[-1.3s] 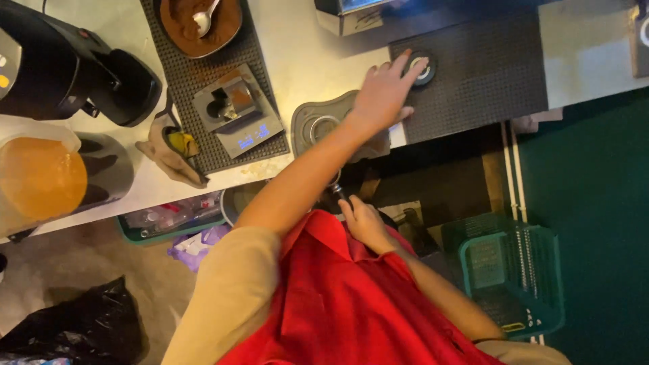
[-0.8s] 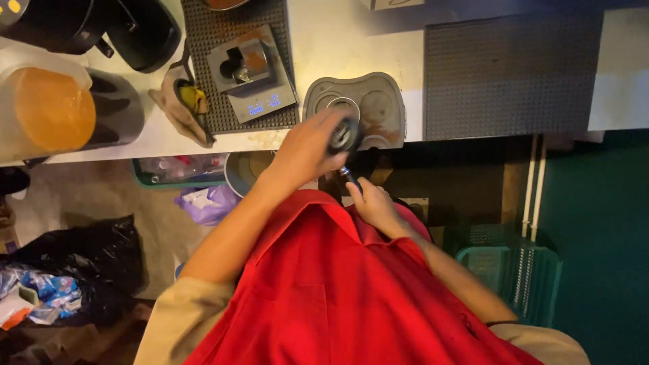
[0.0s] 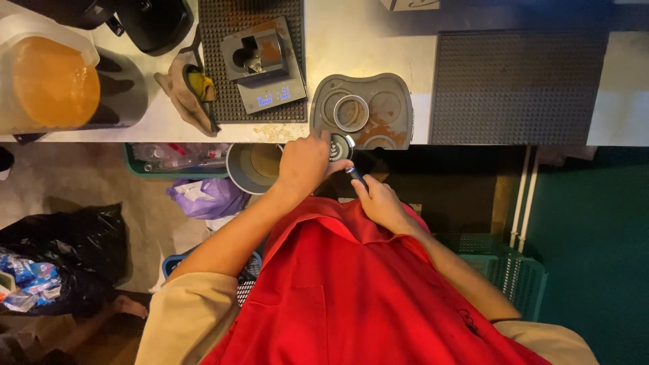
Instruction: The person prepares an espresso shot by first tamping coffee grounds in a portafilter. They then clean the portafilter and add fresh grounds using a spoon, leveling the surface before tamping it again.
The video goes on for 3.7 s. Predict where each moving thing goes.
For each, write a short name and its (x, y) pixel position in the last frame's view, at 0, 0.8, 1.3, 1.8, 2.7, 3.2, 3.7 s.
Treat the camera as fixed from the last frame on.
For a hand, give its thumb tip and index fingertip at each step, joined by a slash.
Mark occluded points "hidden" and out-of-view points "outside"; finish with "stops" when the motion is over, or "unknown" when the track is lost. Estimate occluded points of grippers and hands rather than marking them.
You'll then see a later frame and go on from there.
portafilter with black handle: (351, 170) (358, 173) (329, 157) (136, 31) (116, 23) (230, 122) (359, 33)
round black coffee leveler/tamper: (336, 149) (371, 136) (397, 122) (397, 122) (397, 122) (397, 122) hidden
left hand: (344, 170)/(328, 143) (370, 156)/(384, 122) (336, 144)/(318, 109) (197, 103)/(167, 88) (204, 129)/(181, 117) (232, 107)/(214, 60) outside
right hand: (354, 182)/(361, 193) (358, 177)/(362, 188) (330, 164)/(341, 177) (143, 47)/(155, 65) (120, 37)/(137, 60) (237, 129)/(242, 130) (364, 65)/(357, 75)

